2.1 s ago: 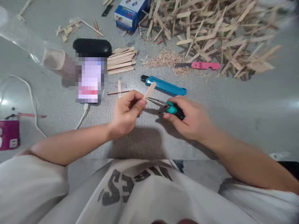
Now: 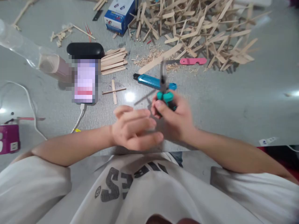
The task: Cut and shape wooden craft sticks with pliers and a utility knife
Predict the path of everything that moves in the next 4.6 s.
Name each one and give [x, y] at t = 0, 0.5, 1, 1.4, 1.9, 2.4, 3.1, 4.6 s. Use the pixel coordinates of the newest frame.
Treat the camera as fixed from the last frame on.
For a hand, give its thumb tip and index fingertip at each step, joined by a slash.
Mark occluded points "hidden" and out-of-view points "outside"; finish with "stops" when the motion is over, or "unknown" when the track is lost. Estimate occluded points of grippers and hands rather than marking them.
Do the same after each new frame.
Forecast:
needle-nose pliers with teal and black handles: [164, 93] [143, 111] [149, 103] [156, 96] [162, 95] [163, 98] [161, 95] [163, 99]
wooden craft stick: [161, 59] [138, 85] [138, 83] [137, 80] [141, 86] [142, 88] [139, 87] [139, 90]
right hand: [153, 99]/[153, 102] [150, 130]/[145, 132] unknown

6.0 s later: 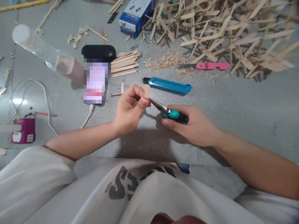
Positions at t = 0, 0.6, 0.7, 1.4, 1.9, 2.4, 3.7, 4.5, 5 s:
needle-nose pliers with teal and black handles: [170, 113] [174, 100] [172, 101] [173, 99] [174, 100] [173, 100] [177, 104] [174, 99] [174, 100]
wooden craft stick: [147, 96] [146, 88] [147, 88] [148, 88] stops
left hand: [153, 98]/[142, 104] [149, 87]/[141, 94] [151, 88]/[142, 94] [152, 87]/[143, 94] [153, 88]/[144, 95] [152, 90]/[147, 90] [154, 91]/[150, 91] [152, 89]/[148, 89] [152, 92]/[149, 89]
right hand: [157, 121]/[167, 124] [169, 105]/[167, 99] [169, 106]/[167, 99] [169, 106]/[168, 98] [168, 106]/[168, 99] [168, 106]/[167, 101] [169, 109]/[174, 112] [169, 104]/[170, 100] [168, 106]/[169, 102]

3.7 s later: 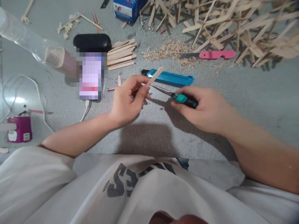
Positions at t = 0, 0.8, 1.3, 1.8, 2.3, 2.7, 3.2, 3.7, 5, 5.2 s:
needle-nose pliers with teal and black handles: [177, 97] [174, 93] [175, 94] [174, 96] [180, 102] [175, 94] [173, 94] [174, 94] [180, 92] [176, 91]
wooden craft stick: [149, 82] [147, 80] [148, 81] [149, 83] [144, 80] [145, 78] [147, 81] [148, 83] [143, 76] [146, 78]
left hand: [152, 84]/[148, 84] [151, 81]/[146, 82] [151, 85]/[148, 82] [152, 87]/[147, 85] [149, 82]/[143, 83] [149, 80]/[142, 82] [152, 81]/[145, 84] [152, 84]/[145, 85] [146, 78]/[141, 79] [150, 82]/[145, 80]
right hand: [169, 103]/[174, 106] [169, 98]/[169, 94] [168, 100]/[169, 95] [167, 103]/[171, 103] [166, 113]/[183, 117] [168, 100]/[169, 97] [169, 101]/[167, 95] [169, 100]/[169, 97] [181, 99]/[177, 91] [175, 98]/[173, 90]

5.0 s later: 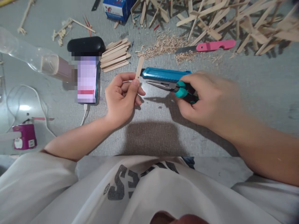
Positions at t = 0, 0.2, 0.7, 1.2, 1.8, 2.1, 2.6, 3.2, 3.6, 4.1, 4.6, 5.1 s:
needle-nose pliers with teal and black handles: [178, 88] [174, 88] [173, 91] [172, 92] [171, 95] [174, 98] [174, 89] [172, 91] [172, 92] [173, 93] [173, 98] [176, 91]
wooden craft stick: [137, 76] [140, 78] [143, 82] [144, 83] [143, 87] [144, 89] [142, 81] [143, 83] [144, 83] [145, 84] [143, 87] [140, 80]
left hand: [140, 78]/[136, 79] [144, 81]/[140, 80] [146, 86]/[142, 82] [148, 87]/[142, 84] [151, 87]/[141, 95] [150, 89]/[140, 96] [149, 82]/[142, 90] [149, 85]/[144, 89] [149, 86]/[144, 91] [151, 87]/[143, 93] [149, 86]/[139, 96] [144, 81]/[140, 89]
right hand: [180, 95]/[175, 87] [173, 95]/[170, 87] [170, 96]/[167, 92] [169, 98]/[167, 93] [168, 101]/[166, 101] [164, 107]/[171, 109] [171, 96]/[166, 90] [168, 97]/[166, 94] [168, 98]/[167, 94] [169, 100]/[168, 96] [161, 107]/[169, 108] [167, 99]/[171, 96]

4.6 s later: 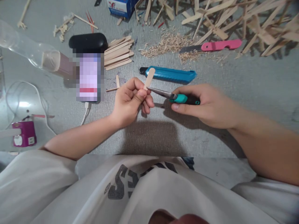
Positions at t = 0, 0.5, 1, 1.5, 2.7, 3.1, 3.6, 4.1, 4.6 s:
needle-nose pliers with teal and black handles: [176, 98] [179, 91] [180, 86] [179, 85] [176, 91] [175, 92] [177, 92] [176, 93] [181, 88]
wooden craft stick: [146, 86] [144, 79] [145, 79] [143, 77] [147, 83] [147, 83] [148, 85] [148, 86] [150, 88]
left hand: [153, 85]/[142, 95] [148, 80]/[143, 88] [149, 79]/[147, 86] [146, 78]/[146, 83] [151, 84]/[148, 89] [153, 86]/[147, 91] [156, 84]/[147, 94] [155, 85]/[146, 95] [159, 88]/[148, 98]
right hand: [164, 107]/[172, 108] [170, 98]/[174, 96] [180, 95]/[175, 82] [180, 93]/[177, 79] [171, 98]/[169, 92] [171, 98]/[168, 94] [175, 98]/[172, 93] [176, 96]/[168, 94] [183, 93]/[179, 84]

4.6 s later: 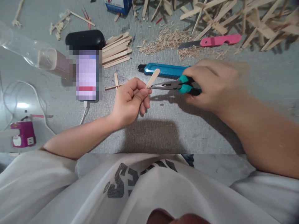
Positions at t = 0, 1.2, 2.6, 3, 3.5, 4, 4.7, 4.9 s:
needle-nose pliers with teal and black handles: [180, 85] [186, 88] [183, 81] [180, 86] [177, 88] [179, 87] [175, 92] [176, 89]
wooden craft stick: [149, 85] [149, 93] [148, 82] [149, 82] [149, 82] [149, 83] [146, 85] [146, 84]
left hand: [157, 84]/[146, 95] [158, 91]/[145, 100] [156, 80]/[148, 90] [154, 83]/[149, 90] [153, 85]/[148, 89] [156, 84]/[147, 93] [153, 84]/[142, 94] [153, 85]/[142, 94]
right hand: [182, 90]/[178, 81] [192, 89]/[184, 81] [187, 89]/[179, 77] [181, 92]/[176, 86] [175, 94]/[172, 91] [182, 92]/[174, 88] [176, 98]/[171, 91] [178, 96]/[172, 86]

